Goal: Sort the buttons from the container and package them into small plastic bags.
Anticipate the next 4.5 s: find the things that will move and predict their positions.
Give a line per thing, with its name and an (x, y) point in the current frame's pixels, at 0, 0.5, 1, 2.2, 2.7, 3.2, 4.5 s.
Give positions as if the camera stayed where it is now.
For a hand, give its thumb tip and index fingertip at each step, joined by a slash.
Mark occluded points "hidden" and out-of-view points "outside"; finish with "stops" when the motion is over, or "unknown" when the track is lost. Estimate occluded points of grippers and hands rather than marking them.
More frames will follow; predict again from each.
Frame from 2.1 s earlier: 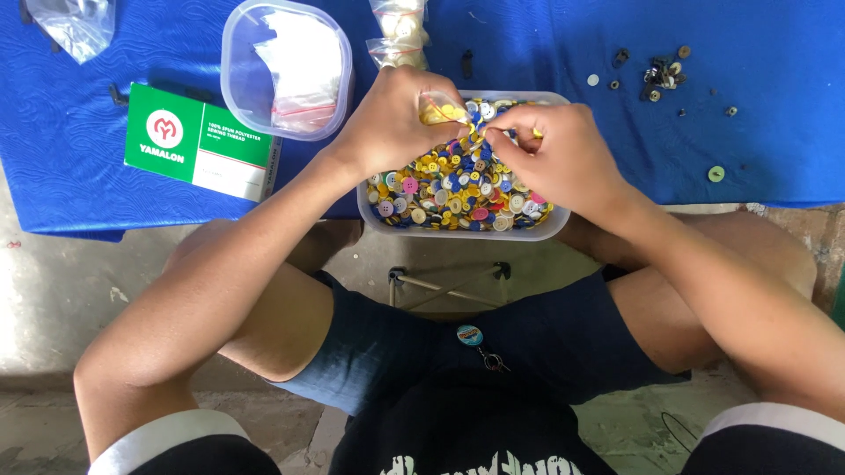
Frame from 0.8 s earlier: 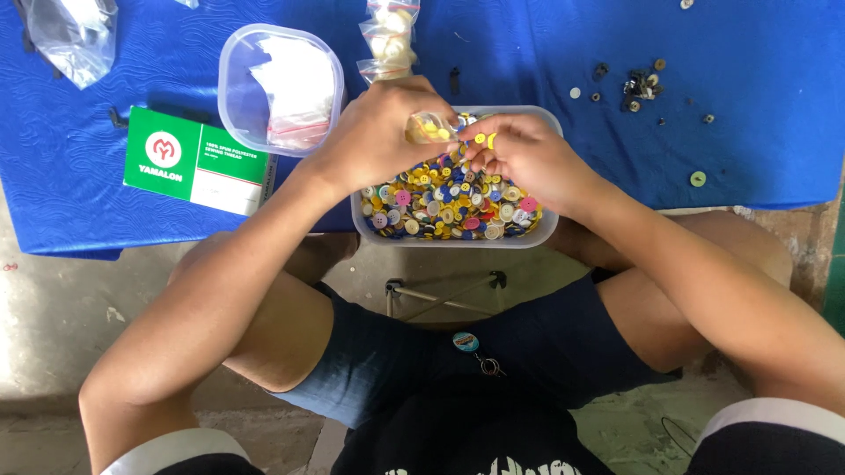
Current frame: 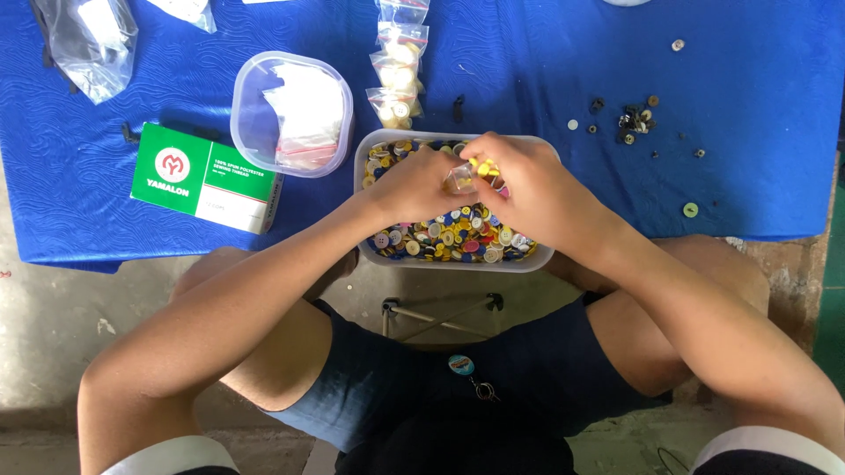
small clear zip bag of yellow buttons: (459, 179) (462, 179) (461, 175) (434, 164) (429, 172) (435, 165) (437, 160)
left hand: (481, 195)/(470, 186) (479, 192)/(469, 190) (485, 191)/(475, 196) (456, 184)/(454, 172) (426, 192)/(433, 175) (439, 177)/(442, 173) (452, 180)/(458, 162)
right hand: (479, 177)/(465, 156) (486, 175)/(462, 159) (476, 173)/(455, 157) (495, 173)/(498, 162) (489, 199)/(490, 186) (480, 189)/(467, 177) (479, 181)/(462, 174)

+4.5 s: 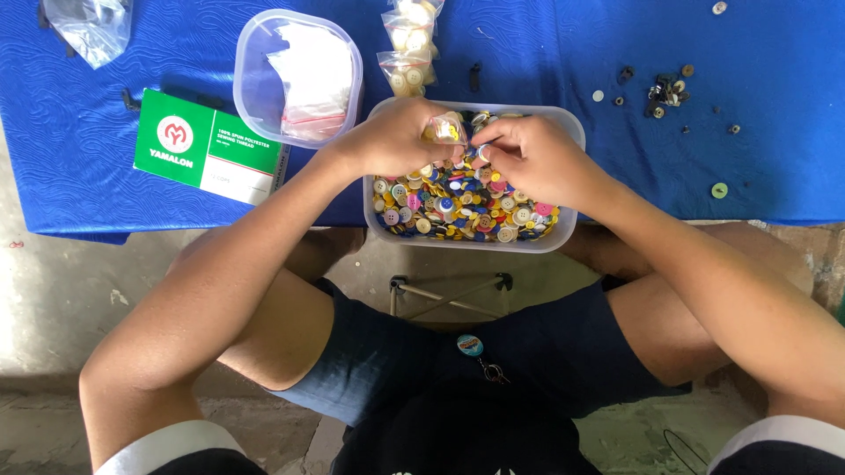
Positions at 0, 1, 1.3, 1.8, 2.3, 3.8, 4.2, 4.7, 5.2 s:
small clear zip bag of yellow buttons: (444, 129) (450, 125) (452, 123) (452, 122) (451, 119) (452, 144) (456, 149) (453, 149) (461, 145)
left hand: (459, 151)/(466, 131) (476, 149)/(477, 135) (477, 142)/(477, 136) (479, 143)/(476, 133) (473, 134)/(463, 128) (455, 156)/(467, 134) (452, 158)/(466, 135) (459, 158)/(466, 142) (457, 149)/(470, 143)
right hand: (489, 153)/(471, 145) (481, 145)/(468, 138) (482, 143)/(468, 144) (473, 148)/(466, 140) (483, 148)/(483, 143) (490, 157)/(499, 152) (489, 151)/(484, 153) (485, 160)/(488, 158) (482, 159)/(492, 161)

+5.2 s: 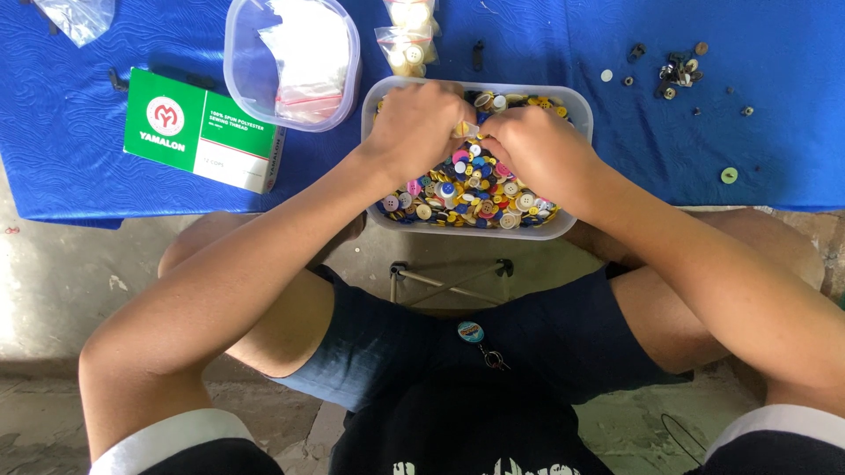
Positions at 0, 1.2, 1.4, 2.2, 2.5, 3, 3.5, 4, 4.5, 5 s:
small clear zip bag of yellow buttons: (463, 129) (457, 106) (455, 99) (453, 98) (453, 100) (452, 97) (450, 102) (453, 117) (462, 101) (491, 132)
handful of small yellow buttons: hidden (487, 128) (487, 131) hidden hidden (497, 126) (501, 123) (504, 120) (507, 117) hidden
left hand: (459, 134)/(472, 127) (480, 128)/(465, 137) (484, 124)/(468, 133) (473, 112)/(476, 112) (472, 116)/(471, 113) (466, 116)/(456, 121) (451, 122)/(452, 117) (457, 131)/(458, 120) (477, 116)/(473, 109) (502, 139)/(526, 131)
right hand: (485, 144)/(495, 146) (489, 118)/(483, 125) (485, 121)/(486, 119) (488, 121)/(486, 121) (488, 122)/(486, 127) (506, 120)/(480, 120) (513, 120)/(500, 134) (505, 150)/(515, 127) (502, 107)/(501, 116) (505, 97)/(481, 118)

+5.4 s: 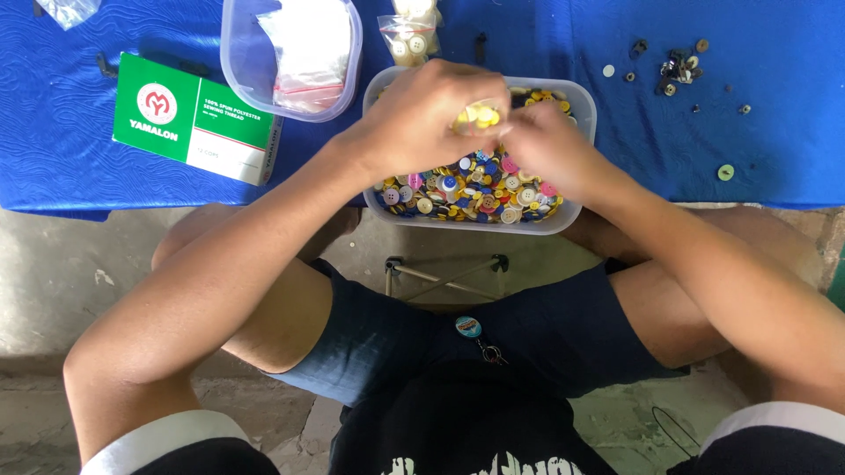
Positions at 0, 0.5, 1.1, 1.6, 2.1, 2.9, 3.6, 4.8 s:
small clear zip bag of yellow buttons: (479, 116) (466, 165) (461, 150) (467, 148) (461, 141) (458, 109) (455, 97) (454, 119)
handful of small yellow buttons: hidden hidden (521, 133) hidden hidden (506, 133) (495, 138) hidden
left hand: (501, 128)/(499, 121) (460, 188)/(470, 161) (459, 164)/(472, 144) (456, 159)/(479, 145) (454, 149)/(478, 130) (474, 127)/(472, 108) (484, 111)/(480, 101) (456, 132)/(468, 120)
right hand: (493, 128)/(494, 156) (485, 158)/(492, 152) (522, 127)/(528, 126) (529, 134)/(529, 143) (488, 148)/(488, 135) (502, 120)/(507, 138) (493, 120)/(477, 125) (489, 136)/(471, 157)

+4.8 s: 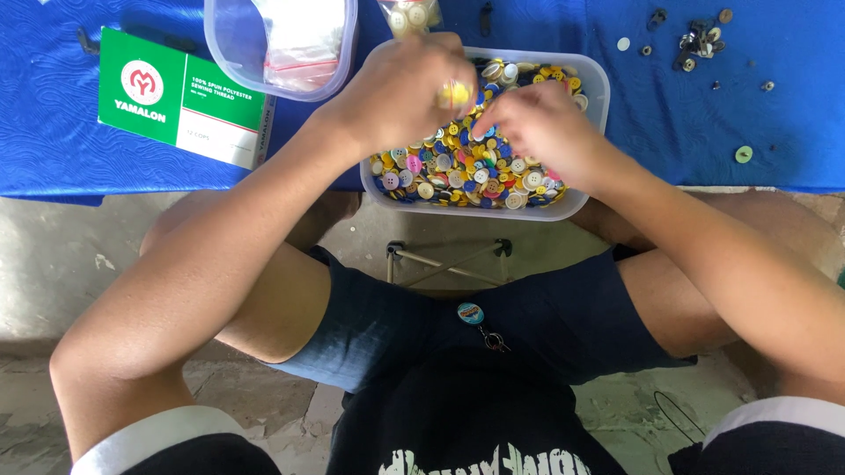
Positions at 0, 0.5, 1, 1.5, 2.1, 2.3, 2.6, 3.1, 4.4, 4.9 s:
small clear zip bag of yellow buttons: (456, 95) (445, 124) (443, 124) (450, 114) (419, 64) (432, 78) (443, 83) (458, 107) (470, 110) (473, 111)
handful of small yellow buttons: hidden hidden hidden (507, 126) (468, 99) (473, 96) (473, 95) (475, 91) (516, 81) (498, 104)
left hand: (458, 110)/(470, 97) (441, 150)/(460, 116) (440, 143)/(450, 115) (466, 135)/(462, 112) (457, 98)/(458, 90) (473, 125)/(467, 92) (483, 116)/(473, 106) (490, 137)/(444, 135) (503, 132)/(486, 142) (501, 137)/(489, 149)
right hand: (493, 113)/(474, 136) (462, 145)/(469, 124) (455, 151)/(462, 129) (459, 135)/(457, 126) (477, 108)/(462, 105) (480, 101)/(466, 103) (482, 103)/(469, 108) (478, 98)/(474, 97) (522, 89)/(484, 67) (485, 116)/(486, 80)

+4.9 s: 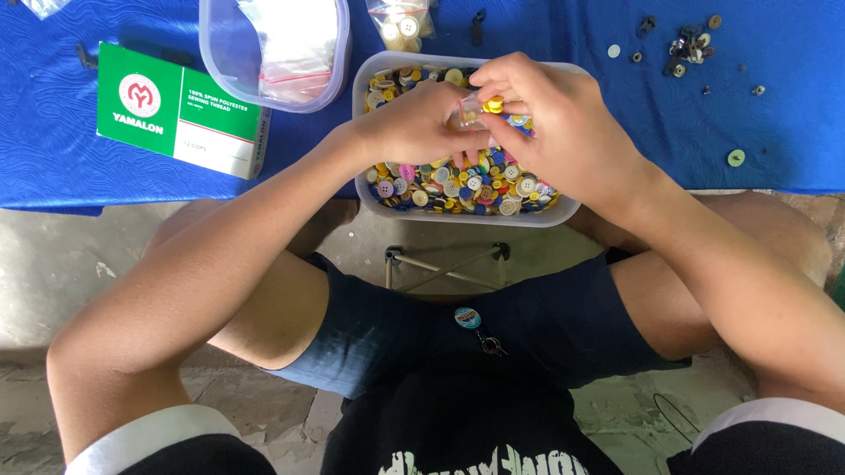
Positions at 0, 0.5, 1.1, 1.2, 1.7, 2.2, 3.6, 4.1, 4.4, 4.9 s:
small clear zip bag of yellow buttons: (469, 113) (473, 110) (482, 118) (488, 115) (449, 90) (433, 136) (425, 104) (410, 140) (413, 137) (417, 145)
left hand: (496, 139)/(484, 151) (503, 135)/(486, 153) (512, 146)/(518, 127) (514, 137)/(522, 137) (489, 97)/(462, 137) (453, 163)/(422, 164) (449, 117)/(399, 132) (428, 161)/(388, 170) (431, 161)/(396, 170) (435, 167)/(397, 183)
right hand: (480, 118)/(480, 83) (517, 108)/(480, 78) (508, 127)/(456, 64) (505, 126)/(482, 43) (525, 166)/(528, 173) (540, 169)/(537, 152) (479, 128)/(451, 112) (490, 205)/(520, 142) (497, 206)/(522, 133) (485, 194)/(526, 137)

